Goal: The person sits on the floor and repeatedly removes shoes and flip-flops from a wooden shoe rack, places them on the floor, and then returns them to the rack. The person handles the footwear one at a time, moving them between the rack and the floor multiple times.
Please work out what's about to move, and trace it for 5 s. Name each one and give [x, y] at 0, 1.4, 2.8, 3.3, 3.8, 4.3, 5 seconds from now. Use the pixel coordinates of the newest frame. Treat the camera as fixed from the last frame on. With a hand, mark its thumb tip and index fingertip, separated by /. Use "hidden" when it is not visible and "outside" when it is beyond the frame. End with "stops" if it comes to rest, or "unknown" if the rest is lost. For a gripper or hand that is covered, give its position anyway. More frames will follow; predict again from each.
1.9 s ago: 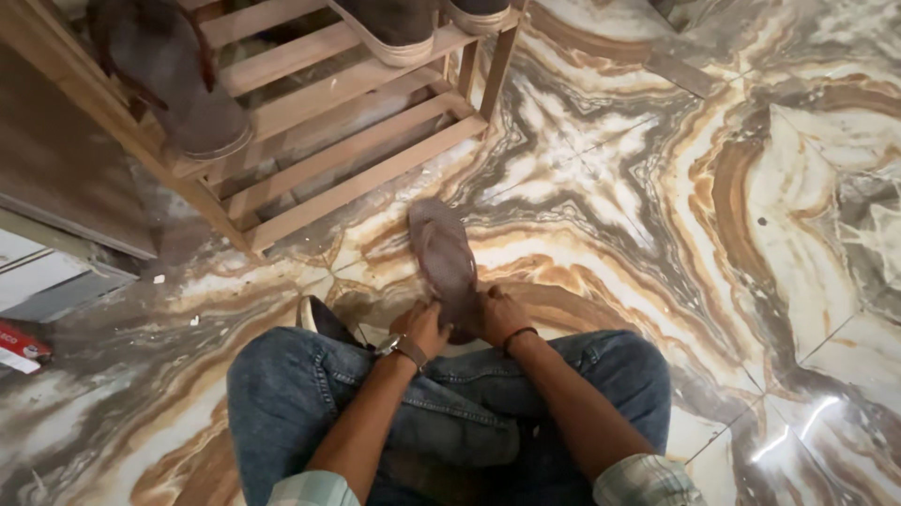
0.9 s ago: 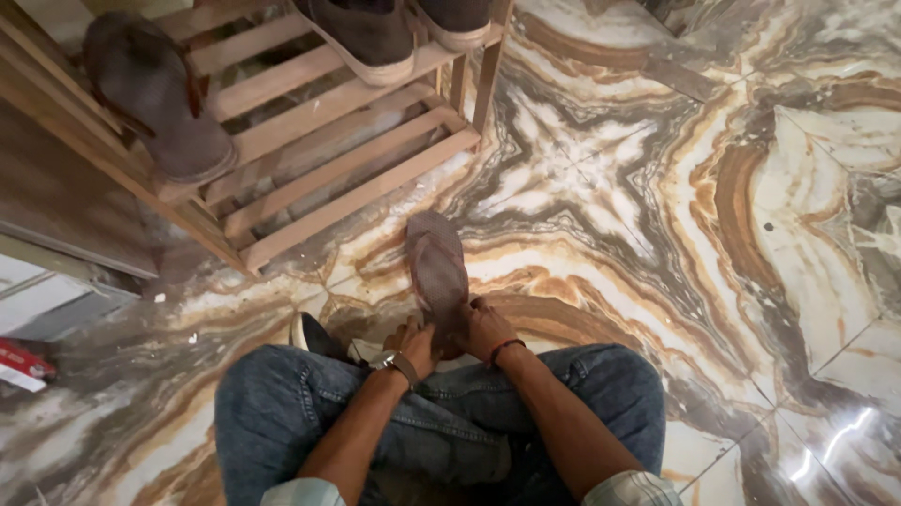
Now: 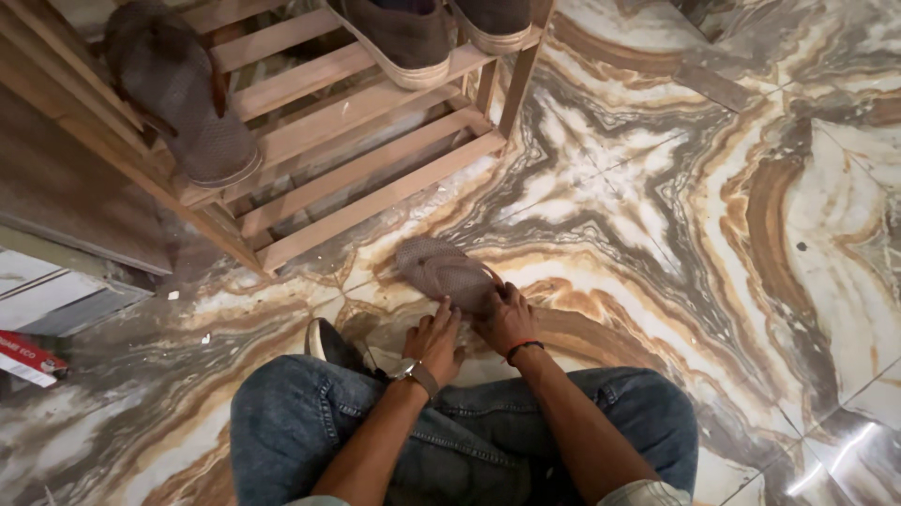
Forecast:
brown flip-flop: [449, 277] [458, 272] [459, 273] [465, 277] stops
right hand: [474, 321]/[491, 289] [466, 318]/[496, 276] [467, 327]/[499, 278] [470, 327]/[502, 280] [473, 324]/[503, 278] [473, 328]/[502, 293] [476, 341]/[504, 290]

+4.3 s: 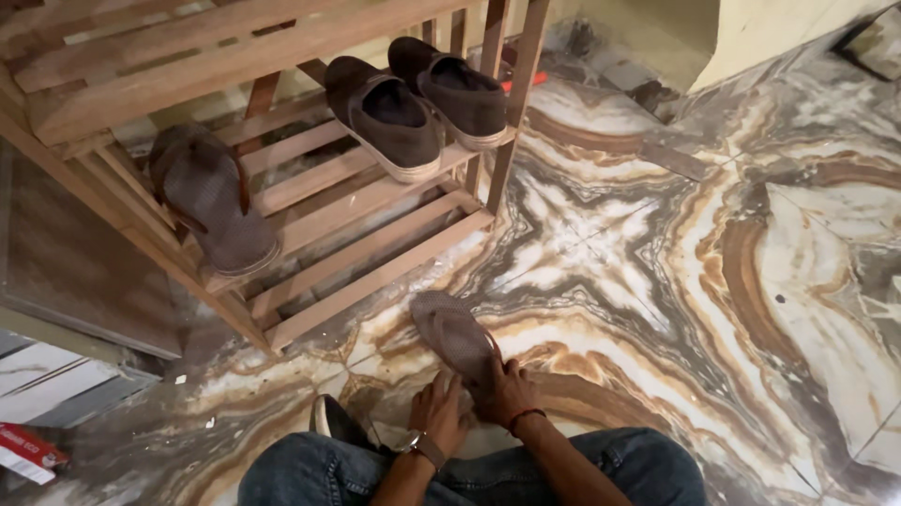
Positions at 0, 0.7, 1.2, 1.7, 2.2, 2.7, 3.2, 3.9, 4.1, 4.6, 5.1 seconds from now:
brown flip-flop: [456, 342] [457, 339] [456, 341] [470, 301] [455, 211] [435, 204] [444, 195] stops
left hand: [466, 417]/[456, 370] [467, 418]/[456, 368] [467, 415]/[456, 368] [477, 415]/[470, 384] [484, 424]/[474, 397] [496, 439]/[482, 414] [486, 436]/[470, 413] [453, 409]/[439, 390] [454, 418]/[437, 395] stops
right hand: [467, 386]/[494, 349] [471, 399]/[496, 346] [469, 393]/[495, 349] [481, 371]/[497, 325] [463, 256]/[486, 211] [437, 216]/[449, 191] [437, 267]/[452, 242] [456, 391]/[459, 371] [454, 389]/[458, 371] [450, 399]/[453, 380] [450, 400]/[454, 381]

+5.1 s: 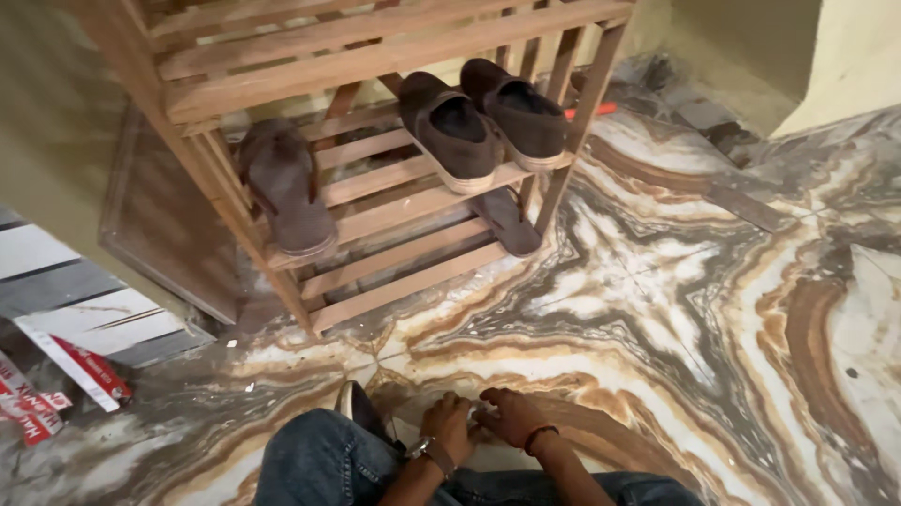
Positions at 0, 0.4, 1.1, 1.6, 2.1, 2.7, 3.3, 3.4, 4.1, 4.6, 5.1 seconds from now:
brown flip-flop: [287, 188] [287, 188] [282, 185] [382, 258] [466, 376] [467, 372] [472, 369] [472, 370] [473, 373] [473, 366] [459, 367]
left hand: [481, 433]/[468, 407] [475, 424]/[466, 400] [351, 238]/[316, 215] [417, 348]/[399, 325] [474, 447]/[470, 399] [487, 443]/[469, 394] [472, 412]/[456, 377] [471, 420]/[457, 386] [473, 421]/[456, 379] [478, 432]/[460, 382] [465, 403]/[454, 374]
right hand: [476, 415]/[483, 398] [477, 411]/[484, 395] [475, 414]/[483, 397] [490, 397]/[498, 386] [488, 394]/[495, 383] [482, 409]/[500, 367] [485, 398]/[493, 378] [485, 401]/[494, 383] [483, 408]/[488, 390] [485, 426]/[500, 377] [508, 411]/[508, 375]

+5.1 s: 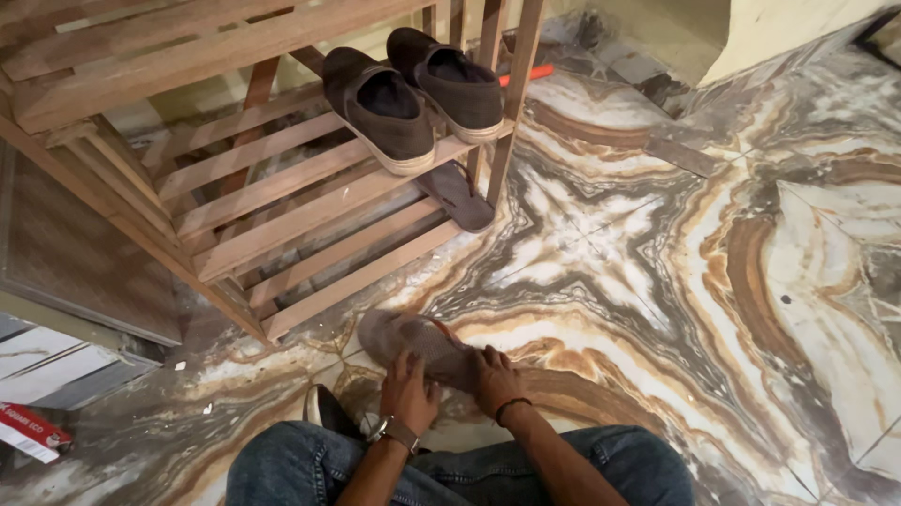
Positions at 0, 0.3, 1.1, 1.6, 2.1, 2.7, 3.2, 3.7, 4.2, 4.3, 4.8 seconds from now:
brown flip-flop: [424, 350] [421, 350] [433, 343] [431, 347] [431, 344] [433, 337] [427, 343] [429, 346] [448, 317] [449, 315] [436, 332]
left hand: [434, 385]/[419, 357] [435, 394]/[419, 358] [440, 404]/[419, 369] [436, 401]/[412, 368] [444, 407]/[436, 364] [436, 396]/[414, 363] [443, 397]/[427, 355] [437, 398]/[423, 358] [434, 355]/[401, 331] [432, 355]/[399, 331] [437, 385]/[421, 365]
right hand: [479, 385]/[474, 349] [471, 385]/[479, 353] [453, 397]/[459, 371] [454, 381]/[467, 340] [450, 383]/[451, 367] [456, 383]/[466, 339] [463, 386]/[466, 348] [461, 385]/[469, 352] [470, 347]/[457, 346] [477, 340]/[461, 340] [446, 389]/[466, 349]

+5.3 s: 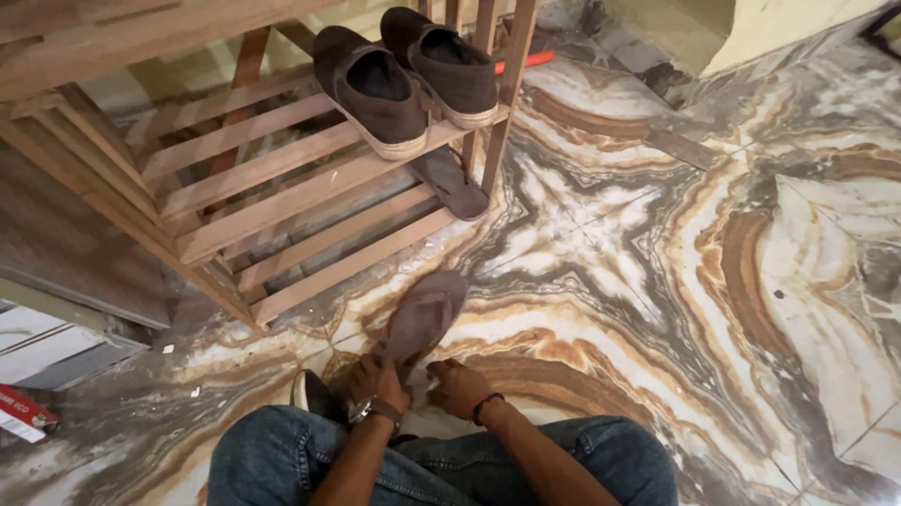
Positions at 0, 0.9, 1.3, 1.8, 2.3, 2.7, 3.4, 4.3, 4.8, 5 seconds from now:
brown flip-flop: [420, 325] [418, 300] [395, 242] [384, 200] [400, 194] stops
left hand: [403, 391]/[385, 352] [436, 367]/[418, 336] [427, 301]/[400, 283] [425, 232]/[391, 232] [435, 227]/[396, 213] [448, 302]/[428, 279] [421, 400]/[412, 380] stops
right hand: [431, 395]/[430, 369] [449, 327]/[454, 314] [447, 325]/[453, 314] [437, 325]/[442, 319] [435, 328]/[439, 319] [439, 336]/[440, 324] [444, 371]/[448, 368] [450, 375]/[456, 372] [426, 240]/[436, 240] [383, 150]/[388, 92]

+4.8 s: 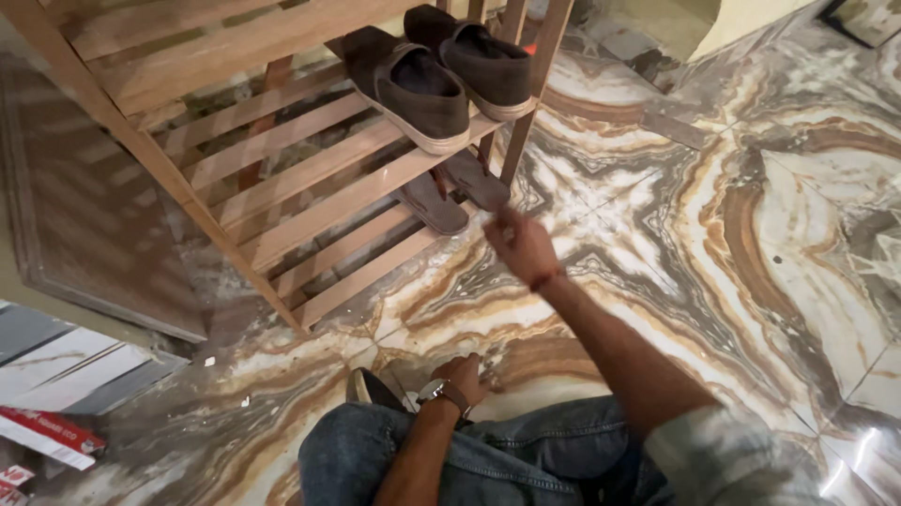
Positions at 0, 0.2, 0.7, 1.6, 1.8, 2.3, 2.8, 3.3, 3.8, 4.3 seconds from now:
dark brown slip-on shoe: [410, 90] [410, 90] [435, 107] [465, 312] [463, 313] [455, 295] [455, 288] [486, 304] [491, 310] [493, 309]
left hand: [493, 383]/[474, 368] [493, 382]/[475, 364] [485, 364]/[463, 336] [494, 389]/[451, 322] [501, 384]/[446, 321] [476, 359]/[438, 320] [472, 343]/[437, 326] [450, 344]/[436, 314] [452, 351]/[439, 321] [454, 340]/[440, 327]
right hand: [489, 230]/[495, 229] [460, 145]/[468, 90] [477, 163]/[487, 150] [501, 382]/[503, 360] [524, 346]/[526, 335] [514, 357]/[514, 347] [514, 362]/[513, 350] [514, 363]/[513, 351] [521, 336]/[526, 308] [529, 327]/[532, 303]

